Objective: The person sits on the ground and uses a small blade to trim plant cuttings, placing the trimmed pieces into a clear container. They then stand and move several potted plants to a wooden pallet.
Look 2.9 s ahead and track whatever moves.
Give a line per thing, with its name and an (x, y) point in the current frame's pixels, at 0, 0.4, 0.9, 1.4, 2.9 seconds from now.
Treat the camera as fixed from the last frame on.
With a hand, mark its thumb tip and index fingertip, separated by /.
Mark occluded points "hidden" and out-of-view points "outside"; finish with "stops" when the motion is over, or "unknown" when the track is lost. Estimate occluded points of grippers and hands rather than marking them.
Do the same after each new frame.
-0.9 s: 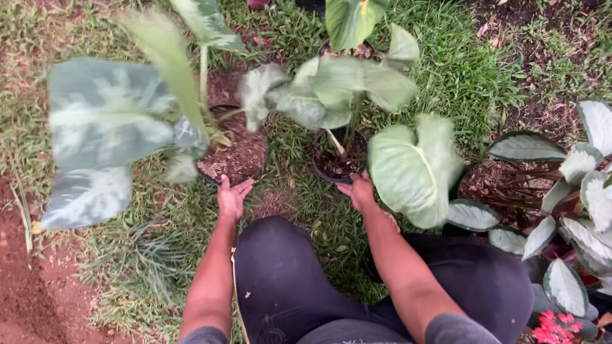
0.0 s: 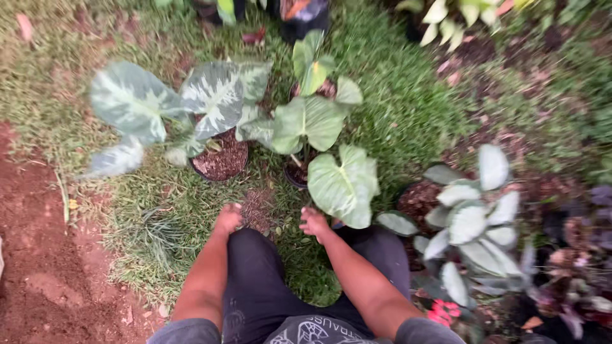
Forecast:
left hand: (244, 197)/(241, 198) (277, 252)/(277, 264) outside/(184, 324) outside outside
right hand: (301, 207)/(302, 205) (333, 266)/(327, 258) (252, 287)/(236, 289) outside outside

